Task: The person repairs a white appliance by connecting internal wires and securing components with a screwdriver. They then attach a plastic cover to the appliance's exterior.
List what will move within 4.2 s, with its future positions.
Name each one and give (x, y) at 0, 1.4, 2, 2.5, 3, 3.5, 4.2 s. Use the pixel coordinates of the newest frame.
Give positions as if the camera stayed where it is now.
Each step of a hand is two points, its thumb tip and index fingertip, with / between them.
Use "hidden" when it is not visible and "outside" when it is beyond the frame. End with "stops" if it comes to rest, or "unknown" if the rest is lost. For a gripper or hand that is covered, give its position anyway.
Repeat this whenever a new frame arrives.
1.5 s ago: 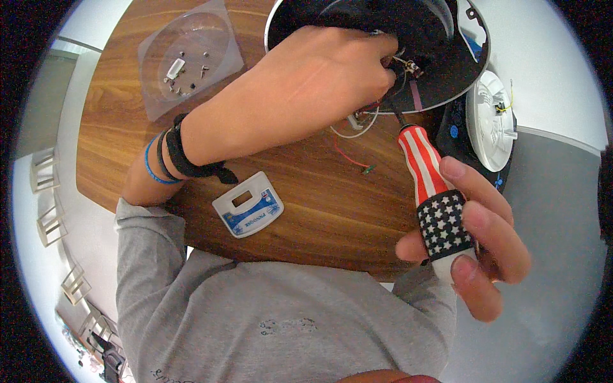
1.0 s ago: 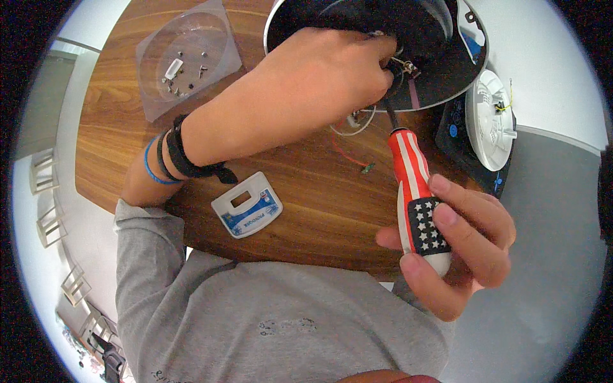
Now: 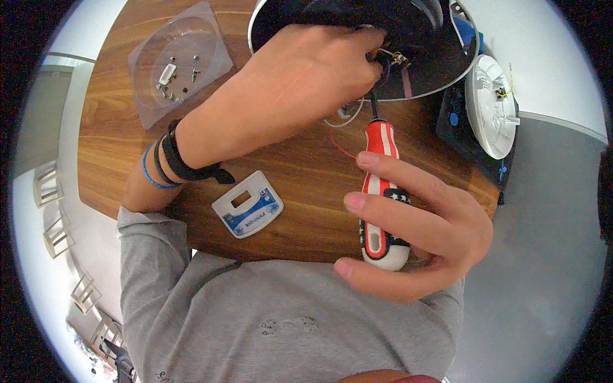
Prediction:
stars-and-stripes screwdriver: (383, 184) (377, 174) (378, 170) (375, 163) (377, 157) (344, 192) (371, 184)
white floral rice cooker body: (364, 24) (359, 27) (358, 26) (351, 18) (350, 19) (346, 18) (345, 8)
metal switch lever assembly: (345, 110) (335, 107) hidden hidden hidden hidden (311, 90)
left hand: (346, 83)/(370, 68) (334, 82)/(364, 65) (335, 82)/(353, 72) (327, 77)/(348, 63) (329, 68)/(339, 62) (328, 66)/(339, 62) (298, 85)/(311, 76)
right hand: (366, 243)/(352, 265) (356, 230)/(349, 244) (364, 221)/(357, 231) (369, 222)/(357, 220) (371, 213)/(360, 209) (348, 250)/(332, 244) (373, 194)/(361, 180)

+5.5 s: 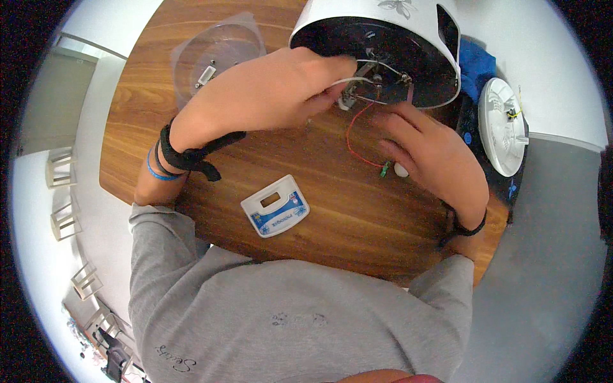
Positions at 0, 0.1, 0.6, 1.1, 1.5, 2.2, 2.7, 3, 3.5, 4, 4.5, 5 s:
small metal plate with white wires: hidden hidden hidden hidden (342, 177) (362, 193) (366, 181) (377, 180) (384, 149) (415, 117) (398, 99) (401, 99)
left hand: (333, 97)/(336, 84) (342, 90)/(340, 73) (372, 141)/(367, 115) (338, 151)/(359, 139) (331, 171)/(345, 168) (339, 185)/(354, 180) (346, 159)/(361, 145) (342, 154)/(360, 135) (341, 159)/(374, 138) (325, 144)/(352, 132) (327, 146)/(353, 132) (318, 135)/(352, 117)
right hand: (389, 147)/(381, 124) (386, 147)/(376, 122) (374, 146)/(381, 132) (379, 161)/(381, 149) (376, 181)/(386, 153) (376, 213)/(378, 169) (387, 191)/(382, 177) (392, 179)/(378, 168) (401, 148)/(399, 126) (438, 127)/(432, 114) (417, 124)/(415, 107) (425, 135)/(402, 111)

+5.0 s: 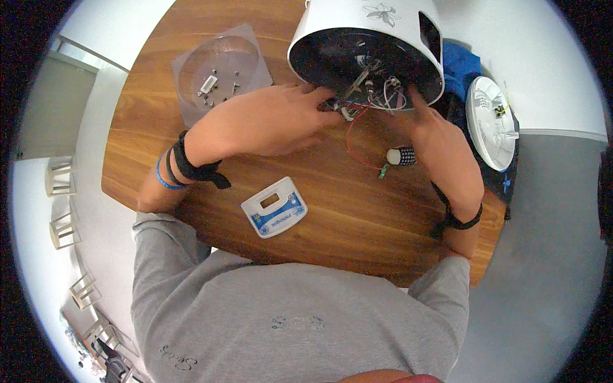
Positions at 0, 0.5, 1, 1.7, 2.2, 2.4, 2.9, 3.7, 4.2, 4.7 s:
white floral rice cooker body: (369, 34) (369, 31) (355, 23) (358, 23) (365, 26) (365, 28) (359, 27) (354, 28) stops
metal switch lever assembly: (345, 103) (350, 102) (336, 90) (313, 68) (315, 61) (319, 56) (328, 71) (347, 102) (352, 93) (360, 92)
left hand: (313, 137)/(344, 119) (319, 135)/(345, 121) (314, 126)/(327, 113) (300, 72)/(308, 54) (299, 61)/(310, 47) (303, 62)/(318, 51) (316, 98)/(344, 77) (333, 113)/(354, 96) (341, 108)/(354, 75) (339, 109)/(359, 77)
right hand: (415, 134)/(392, 112) (435, 108)/(429, 70) (414, 104)/(415, 89) (403, 114)/(409, 97) (399, 118)/(408, 103) (400, 118)/(409, 106) (399, 120)/(409, 107) (374, 129)/(384, 118) (378, 126)/(382, 119) (391, 111)/(407, 99)

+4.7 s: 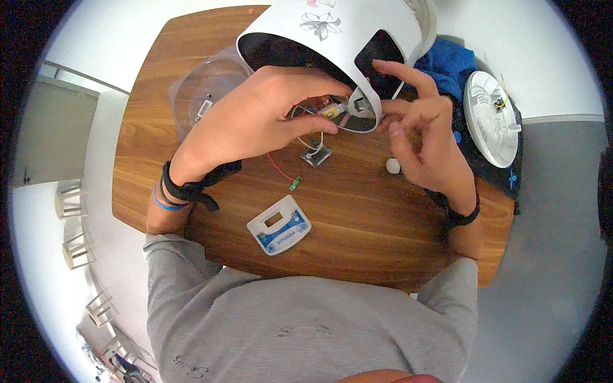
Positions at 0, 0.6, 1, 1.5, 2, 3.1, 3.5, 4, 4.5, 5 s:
white floral rice cooker body: (335, 38) (339, 45) (343, 51) (341, 55) (345, 53) (346, 53) (343, 57) (346, 58) (346, 60) (351, 63)
metal switch lever assembly: (349, 107) (349, 106) (355, 116) (361, 110) (363, 109) (360, 108) (336, 89) (334, 87) (321, 98) (290, 69)
left hand: (330, 127)/(346, 92) (336, 131)/(347, 94) (339, 140)/(354, 98) (324, 124)/(340, 97) (323, 140)/(309, 126) (333, 120)/(339, 88) (302, 97)/(325, 63) (296, 95)/(313, 62) (286, 112)/(303, 86) (284, 90)/(295, 63)
right hand: (383, 123)/(397, 110) (389, 110)/(368, 74) (390, 115)/(374, 81) (390, 117)/(384, 81) (391, 119)/(389, 80) (396, 115)/(388, 80) (391, 112)/(384, 73) (393, 118)/(381, 76) (393, 119)/(381, 76) (398, 118)/(388, 77)

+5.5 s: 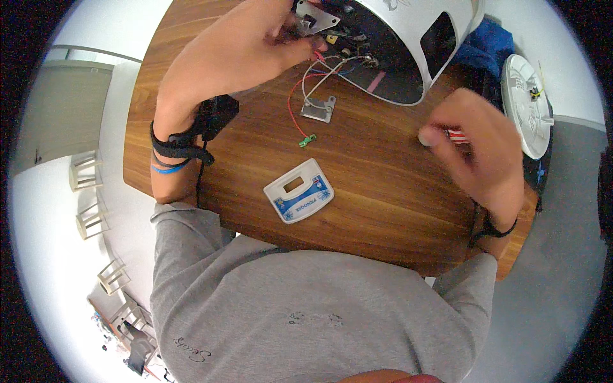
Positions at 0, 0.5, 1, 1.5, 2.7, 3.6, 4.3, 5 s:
white floral rice cooker body: (388, 17) (386, 13) (382, 9) (384, 12) (377, 13) (382, 16) (388, 12) (407, 0)
metal switch lever assembly: (312, 19) (316, 25) (358, 54) (390, 72) (425, 84) (414, 79) (407, 87) hidden
small white plastic button: (221, 67) (221, 67) (221, 67) (221, 67) (221, 67) hidden (242, 56) (362, 46)
left hand: (325, 43)/outside (320, 54)/outside (333, 71)/(382, 31) (369, 90)/(387, 44) (378, 112)/(416, 88) (239, 68)/(235, 64) (238, 63)/(239, 59) (457, 99)/(492, 84)
right hand: (423, 129)/(434, 116) (402, 149)/(402, 136) (406, 149)/(410, 138) (425, 110)/(437, 85) (428, 101)/(433, 62) (425, 100)/(441, 71) (421, 108)/(432, 72) (457, 87)/(447, 69)

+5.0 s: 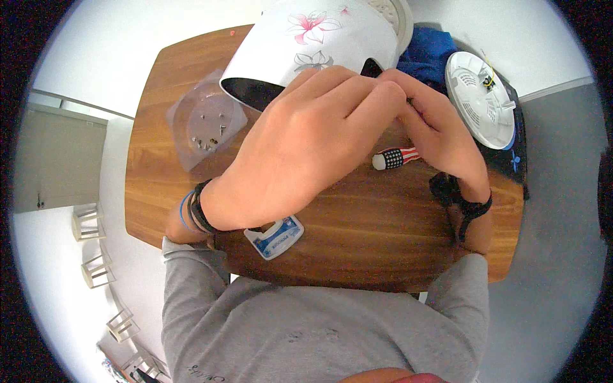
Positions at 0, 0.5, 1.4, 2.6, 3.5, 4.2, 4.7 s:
white floral rice cooker body: (321, 46) (320, 46) (315, 58) (311, 60) (321, 65) (319, 65) (324, 68)
metal switch lever assembly: hidden hidden (354, 114) (360, 121) (375, 128) (368, 129) (373, 132)
small white plastic button: (288, 101) (392, 90) (387, 86) (373, 145) (381, 159) (380, 158) (392, 161)
left hand: (370, 123)/(395, 97) (367, 121)/(378, 106) (309, 128)/(321, 107) (345, 144)/(340, 119) (358, 153)/(357, 131) (357, 152)/(352, 128) (352, 153)/(352, 127)
right hand: (383, 109)/(371, 96) (377, 108)/(371, 88) (385, 93)/(374, 83) (385, 156)/(374, 138) (392, 174)/(385, 154) (392, 167)/(381, 148) (409, 167)/(394, 150)

